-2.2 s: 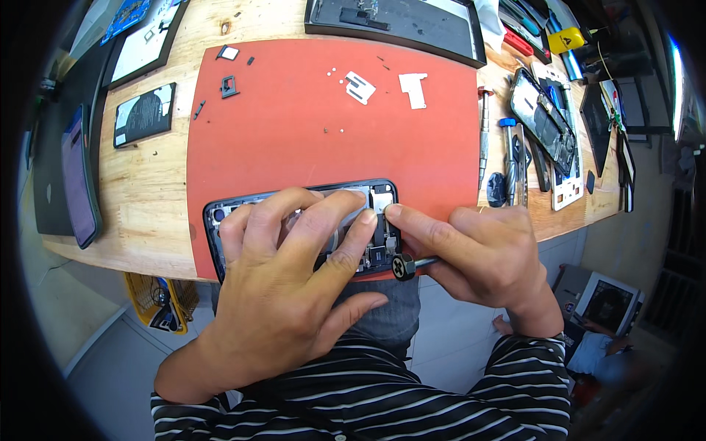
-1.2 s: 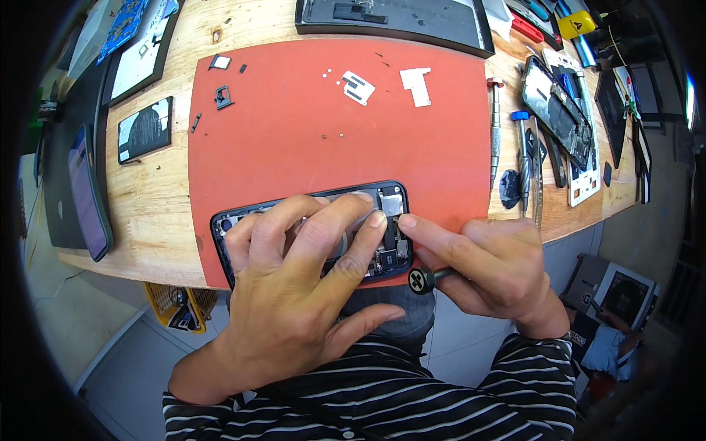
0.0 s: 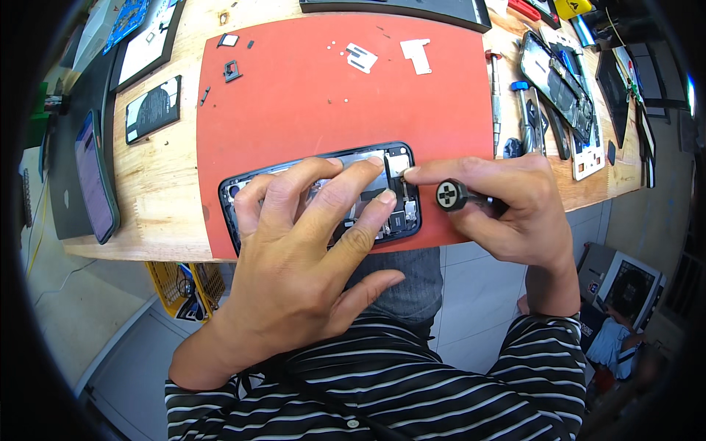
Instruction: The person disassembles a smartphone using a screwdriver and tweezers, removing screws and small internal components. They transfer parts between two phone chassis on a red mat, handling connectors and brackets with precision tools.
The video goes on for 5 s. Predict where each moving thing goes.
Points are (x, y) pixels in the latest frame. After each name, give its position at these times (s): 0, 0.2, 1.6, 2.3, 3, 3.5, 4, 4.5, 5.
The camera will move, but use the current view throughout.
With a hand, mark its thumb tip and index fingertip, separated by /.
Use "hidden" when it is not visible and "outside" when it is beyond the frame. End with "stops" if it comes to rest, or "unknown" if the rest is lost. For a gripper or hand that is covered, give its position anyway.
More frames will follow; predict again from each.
dark phone chassis with silver charging ring: (320, 201) (322, 200) (318, 200) (328, 193) (331, 195) (322, 200) (321, 206) (308, 228) (306, 234)
precision screwdriver with black cap: (469, 198) (489, 203) (428, 241) (540, 184) (509, 182) (533, 179) (534, 195) (519, 197) (513, 196)
black and silver speaker module: (397, 173) (400, 174) (380, 182) (376, 178) (363, 176) (332, 177) (356, 187) (362, 196) (360, 200)
left hand: (383, 282)/(388, 205) (388, 287)/(385, 207) (378, 273)/(380, 198) (379, 218)/(369, 181) (351, 209)/(351, 194) (315, 210)/(304, 214) (292, 281)/(247, 167) (306, 305)/(191, 154) (321, 328)/(161, 168)
right hand: (461, 204)/(419, 171) (469, 203)/(433, 173) (435, 244)/(405, 189) (594, 182)/(521, 161) (524, 188)/(466, 158) (559, 182)/(522, 155) (488, 194)/(506, 172) (469, 193)/(491, 173) (459, 191)/(480, 172)

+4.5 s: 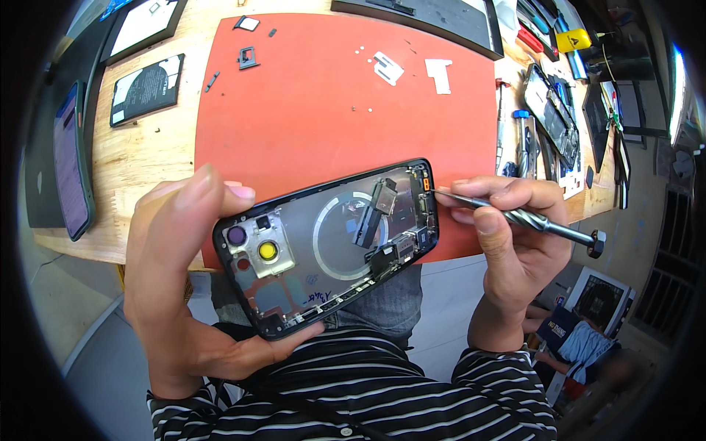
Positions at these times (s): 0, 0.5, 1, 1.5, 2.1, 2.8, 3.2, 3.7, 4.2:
dark phone chassis with silver charging ring: (329, 243) (335, 250) (334, 237) (334, 242) (332, 239) (331, 225) (340, 214) (340, 214) (303, 209)
precision screwdriver with black cap: (524, 218) (516, 217) (517, 217) (516, 221) (516, 223) (528, 215) (524, 219) (585, 173) (570, 130)
black and silver speaker module: (376, 209) (380, 215) (366, 209) (370, 214) (364, 212) (376, 202) (359, 195) (338, 187) (307, 185)
left hand: (305, 320)/(208, 147) (325, 343)/(175, 161) (292, 307)/(214, 168) (304, 322)/(208, 176) (293, 312)/(204, 172) (294, 285)/(268, 170) (183, 211)/(146, 137) (263, 273)/(225, 155) (233, 257)/(220, 132)
right hand: (480, 212)/(498, 195) (467, 210)/(487, 193) (469, 209)/(491, 196) (464, 211)/(487, 200) (470, 216)/(491, 202) (508, 208)/(510, 196) (545, 211)/(514, 206) (559, 173)/(574, 150) (543, 161)/(567, 121)

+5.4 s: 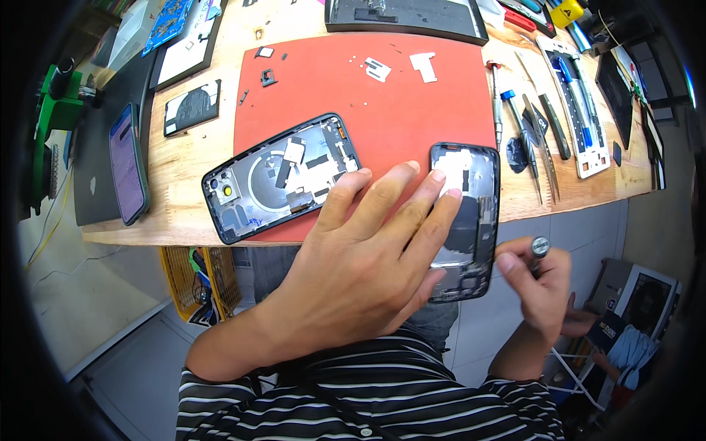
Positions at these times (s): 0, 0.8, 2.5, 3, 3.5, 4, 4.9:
dark phone chassis with silver charging ring: (282, 176) (293, 177) (272, 166) stops
phone chassis with black charging coil: (463, 220) (393, 218) (387, 210) stops
precision screwdriver with black cap: (537, 256) (434, 261) (553, 86) stops
black and silver speaker module: (290, 161) (290, 159) (283, 146) stops
perforated metal tweezers: (546, 158) (546, 158) (582, 115) (555, 118) (523, 111) (447, 96) (432, 96)
tiny black and orange phone part: (453, 149) (461, 168) (466, 175) (465, 173) (465, 175) (465, 169) (465, 167)
left hand: (424, 277)/(449, 198) (259, 225)/(255, 137) (421, 292)/(445, 232) (436, 284)/(453, 200) (449, 276)/(454, 199) (444, 272)/(447, 201) (445, 261)/(451, 197)
right hand: (495, 257)/(493, 259) (384, 281)/(372, 278) (582, 142)/(580, 118) (516, 143)/(517, 118) (467, 147)/(472, 128) (442, 128)/(451, 114) (432, 118)/(474, 120)

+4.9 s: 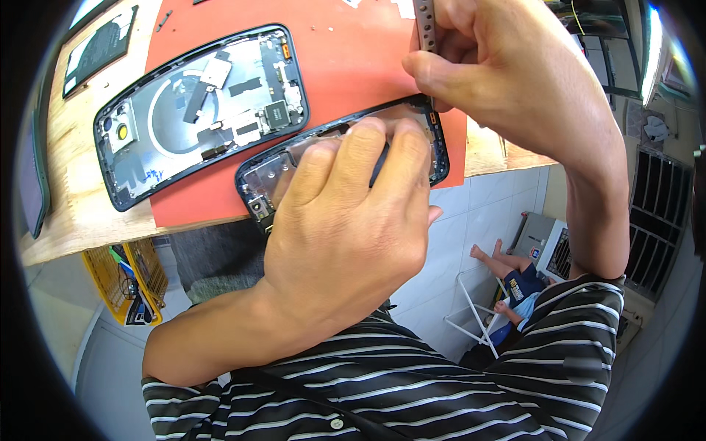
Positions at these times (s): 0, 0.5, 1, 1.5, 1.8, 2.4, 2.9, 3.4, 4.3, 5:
phone chassis with black charging coil: (342, 160) (348, 162) (344, 156) (344, 156) (345, 157) (347, 156) (367, 151) stops
perforated metal tweezers: (427, 33) (433, 30) (450, 35) (511, 39) (510, 66) (556, 171) (564, 217) (564, 201) (517, 173) (513, 189)
tiny black and orange phone part: (432, 118) (433, 122) (431, 119) (442, 105) (439, 107) (453, 118) (466, 164) (475, 159) (444, 170) (445, 174)
left hand: (404, 220)/(419, 150) (415, 218)/(412, 151) (411, 218)/(408, 147) (410, 219)/(412, 148) (410, 218)/(417, 151) (420, 211)/(422, 160) (440, 184)/(439, 161) (448, 176)/(450, 153) (428, 182)/(439, 159) (410, 182)/(442, 169)
right hand: (426, 57)/(466, 69) (418, 65)/(439, 71) (419, 61)/(438, 69) (453, 77)/(454, 63) (456, 94)/(459, 86) (487, 161)/(496, 127) (514, 225)/(529, 189) (526, 209)/(537, 176) (441, 184)/(442, 145) (441, 182)/(452, 154)

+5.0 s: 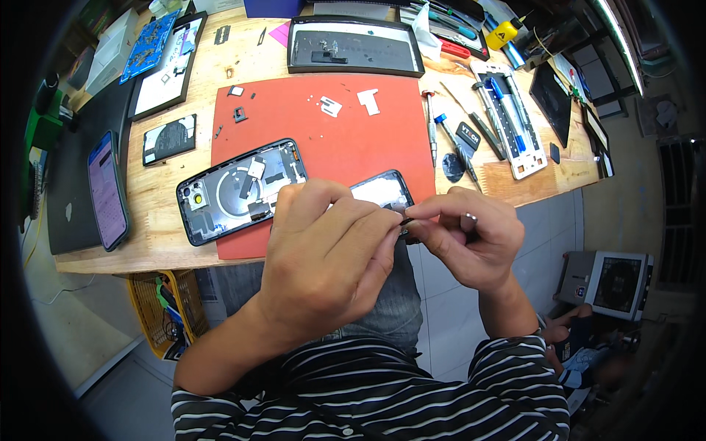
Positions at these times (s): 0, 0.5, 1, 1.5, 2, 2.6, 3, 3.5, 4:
phone chassis with black charging coil: (351, 211) (351, 211) (351, 211) (351, 211) (351, 211) (351, 211) (351, 211) (354, 220) (401, 234)
perforated metal tweezers: (468, 224) (464, 211) (476, 219) (473, 226) (472, 232) (471, 222) (459, 193) (436, 138) (467, 177)
tiny black and orange phone part: (406, 222) (410, 225) (414, 229) (407, 231) (408, 228) (414, 223) (404, 221) (404, 155) (408, 157)
left hand: (382, 231)/(395, 217) (377, 238)/(392, 228) (377, 237)/(382, 222) (390, 239)/(392, 229) (393, 235)/(399, 228) (393, 234)/(395, 227) (388, 232)/(385, 223) (352, 274)/(352, 211) (387, 282)/(391, 202)
right hand: (409, 229)/(410, 207) (411, 232)/(408, 211) (416, 234)/(414, 212) (411, 237)/(412, 215) (407, 236)/(412, 214) (407, 229)/(413, 210) (415, 212)/(410, 208) (412, 150)/(424, 156) (449, 196)/(446, 205)

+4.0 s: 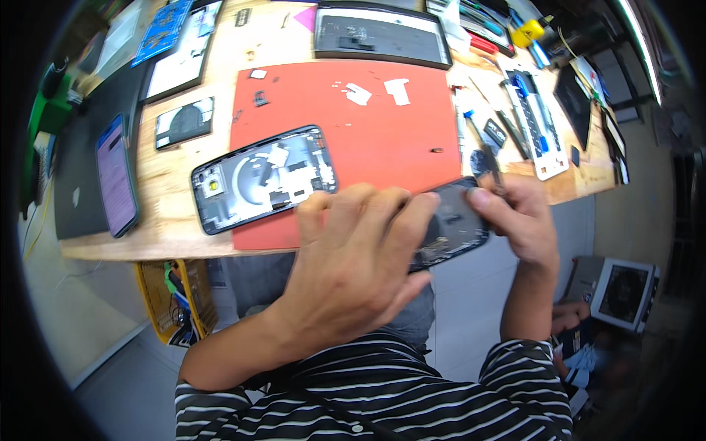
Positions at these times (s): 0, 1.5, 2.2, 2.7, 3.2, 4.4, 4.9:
dark phone chassis with silver charging ring: (264, 179) (304, 212) stops
phone chassis with black charging coil: (425, 229) hidden hidden hidden hidden (494, 148) hidden
perforated metal tweezers: (493, 174) (479, 148) (450, 143) (430, 169) (447, 148) (549, 149) (490, 153)
left hand: (408, 278)/(420, 196) (362, 265)/(356, 202) (367, 262)/(359, 199) (369, 260)/(358, 198) (369, 263)/(361, 198) (366, 259)/(360, 189) (366, 263)/(360, 191)
right hand: (474, 193)/(469, 202) (444, 167)/(454, 142) (407, 170)/(415, 144) (401, 182)/(407, 155) (405, 165)/(416, 148) (523, 148)/(529, 128) (460, 162)/(465, 141)

